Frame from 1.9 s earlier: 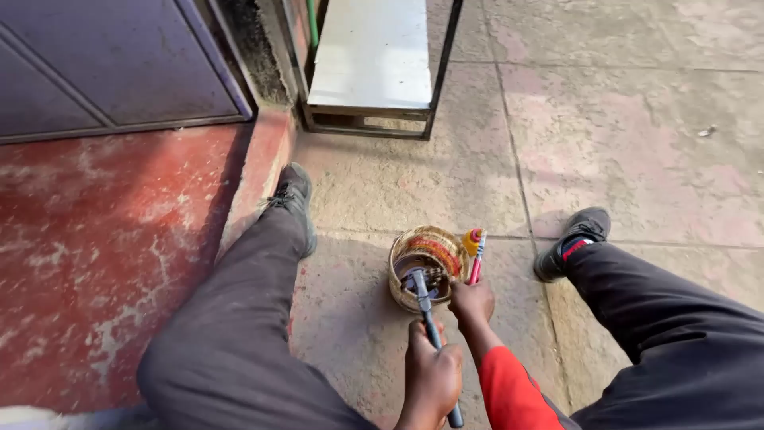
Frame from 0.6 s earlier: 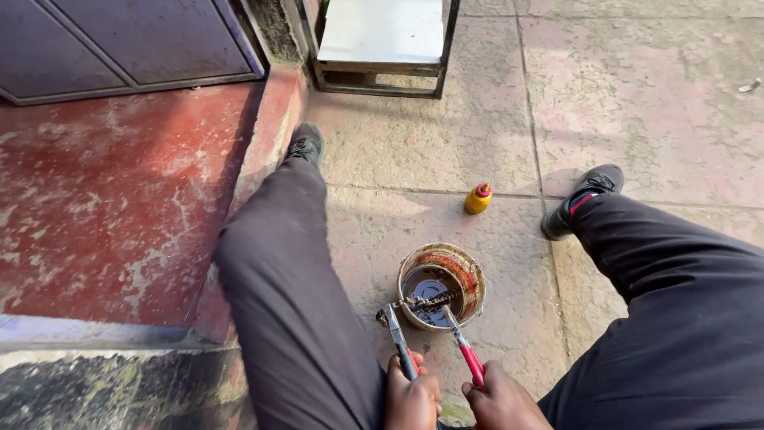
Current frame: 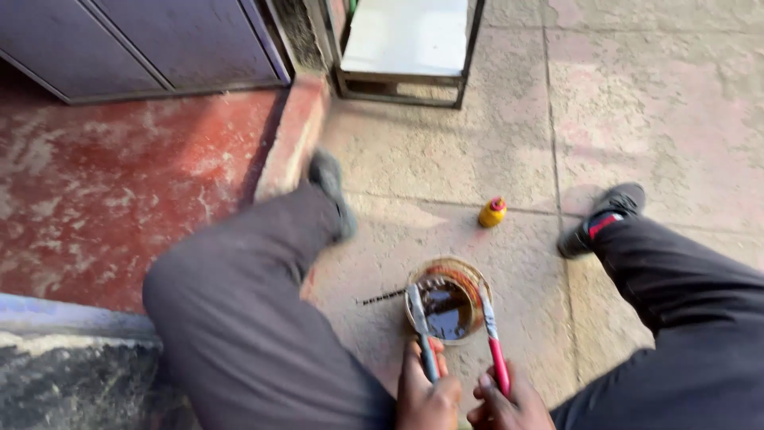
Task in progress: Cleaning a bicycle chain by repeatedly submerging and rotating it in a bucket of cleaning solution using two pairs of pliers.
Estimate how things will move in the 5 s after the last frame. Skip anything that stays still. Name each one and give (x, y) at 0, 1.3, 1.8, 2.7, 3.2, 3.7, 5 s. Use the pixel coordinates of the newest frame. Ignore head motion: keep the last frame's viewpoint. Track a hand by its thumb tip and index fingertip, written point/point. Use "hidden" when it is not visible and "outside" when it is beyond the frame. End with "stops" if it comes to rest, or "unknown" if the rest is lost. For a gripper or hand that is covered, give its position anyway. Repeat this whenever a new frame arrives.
pliers with black and red handles: (424, 342) (446, 348) (445, 344) (444, 339) (441, 331) (444, 336) (448, 337)
pliers with pink-red handles: (494, 342) (474, 342) (477, 342) (473, 337) (474, 331) (476, 331) (484, 330)
greasy bicycle chain: (412, 290) (437, 302) (432, 302) (436, 295) (429, 281) (439, 290) (436, 294)
left hand: (449, 386)/(443, 354) (468, 382)/(460, 359) (474, 379)/(459, 360) (462, 385)/(460, 359) (454, 360)/(427, 326) (470, 361)/(458, 349) (468, 374)/(466, 350)
right hand: (483, 373)/(484, 384) (471, 379)/(470, 344) (470, 374)/(468, 340) (464, 362)/(453, 361) (469, 372)/(484, 364) (486, 371)/(476, 359) (479, 359)/(472, 366)

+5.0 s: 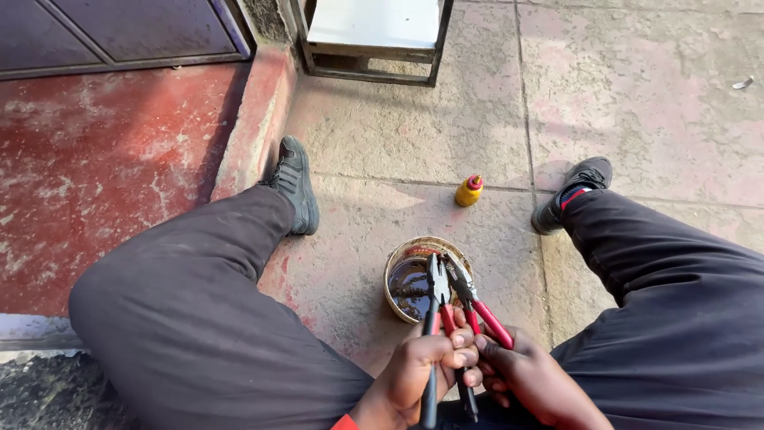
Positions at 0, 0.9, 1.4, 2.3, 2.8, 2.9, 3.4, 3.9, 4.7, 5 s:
pliers with black and red handles: (439, 318) (435, 311) (437, 312) (440, 315) (439, 306) (443, 314) (440, 305) (437, 309) (431, 305) (419, 298)
pliers with pink-red handles: (474, 308) (469, 306) (474, 307) (475, 306) (473, 301) (476, 304) (474, 302) (473, 305) (455, 308) (448, 309)
greasy bicycle chain: (424, 275) (421, 266) (419, 270) (424, 273) (425, 254) (426, 272) (424, 260) (420, 266) (415, 260) (409, 257)
small stained bucket: (429, 279) (429, 279) (429, 279) (429, 279) (429, 279) (429, 279) (429, 279) (429, 279) (425, 257) (428, 254)
left hand: (462, 354)/(458, 331) (445, 341)/(425, 315) (456, 342)/(448, 328) (461, 355)/(456, 325) (447, 338)/(431, 317) (466, 343)/(455, 323) (454, 336)/(434, 315) (460, 339)/(450, 316) (448, 342)/(447, 314) (443, 336)/(437, 308)
right hand: (470, 338)/(462, 346) (486, 352)/(491, 338) (481, 346)/(487, 341) (474, 342)/(472, 340) (477, 336)/(491, 335) (472, 336)/(471, 342) (476, 335)/(492, 333) (471, 333)/(461, 305) (432, 321)/(430, 323) (457, 325)/(454, 330)

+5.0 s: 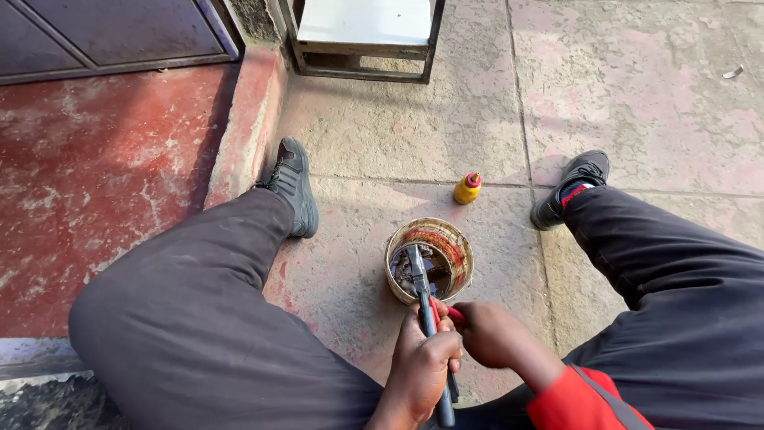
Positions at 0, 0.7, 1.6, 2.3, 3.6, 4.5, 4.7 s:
right hand: (464, 331)/(461, 336) (467, 336)/(441, 319) (466, 338)/(462, 292) (461, 344)/(456, 347) (459, 334)/(450, 305) (468, 337)/(470, 288) (467, 339)/(470, 289)

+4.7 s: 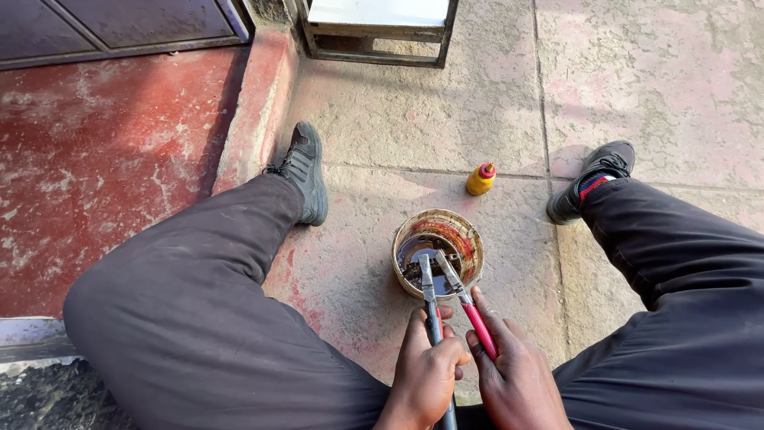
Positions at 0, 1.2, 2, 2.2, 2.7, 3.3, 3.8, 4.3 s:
pliers with black and red handles: (431, 313) (431, 316) (438, 319) (434, 319) (437, 316) (440, 315) (447, 313) (456, 288)
pliers with pink-red handles: (467, 305) (461, 309) (471, 308) (467, 309) (475, 305) (477, 305) (484, 307) (491, 293)
greasy bicycle chain: (420, 270) (414, 268) (421, 273) (420, 274) (422, 272) (428, 271) (433, 270) (443, 249)
left hand: (458, 354)/(452, 317) (462, 348)/(447, 322) (458, 371)/(455, 329) (458, 363)/(455, 329) (459, 366)/(456, 323) (461, 360)/(462, 322) (465, 343)/(455, 315) (466, 326)/(444, 297)
right hand: (470, 339)/(475, 287) (462, 342)/(452, 316) (471, 338)/(471, 366) (470, 337)/(474, 367) (477, 341)/(478, 360) (476, 346)/(484, 359) (484, 342)/(483, 337) (492, 325)/(504, 331)

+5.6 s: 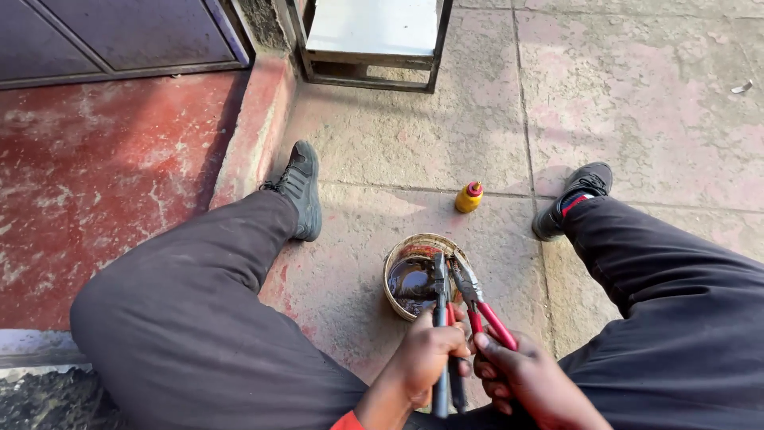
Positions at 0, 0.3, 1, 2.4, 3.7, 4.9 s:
pliers with black and red handles: (443, 313) (445, 313) (442, 309) (435, 310) (428, 305) (433, 304)
pliers with pink-red handles: (477, 306) (478, 306) (470, 307) (463, 306) (462, 307) (468, 305)
greasy bicycle chain: (430, 277) (427, 284) (421, 269) (416, 276) (414, 270) (417, 277)
left hand: (463, 348)/(458, 319) (467, 337)/(450, 326) (460, 333)/(446, 311) (451, 338)/(445, 306) (448, 328)/(444, 308) (447, 336)/(440, 333)
right hand: (475, 338)/(471, 355) (479, 341)/(475, 345) (468, 338)/(461, 335) (475, 348)/(472, 328) (462, 337)/(457, 306) (469, 332)/(468, 308)

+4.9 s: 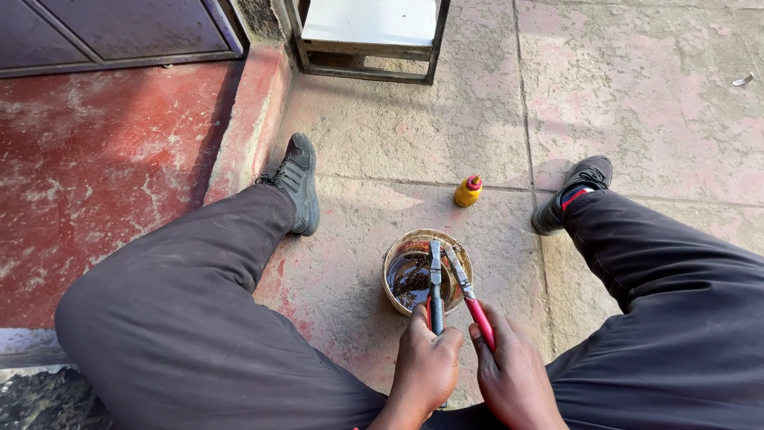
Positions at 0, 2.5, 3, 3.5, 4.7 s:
pliers with pink-red handles: (472, 301) (472, 310) (466, 309) (475, 321) (467, 313)
left hand: (450, 333)/(443, 330) (443, 344)/(433, 312) (457, 344)/(443, 329) (445, 359)/(438, 343) (451, 354)/(447, 327)
right hand: (472, 329)/(471, 305) (450, 348)/(443, 341) (465, 338)/(454, 330) (474, 355)/(475, 357) (472, 341)/(450, 321)

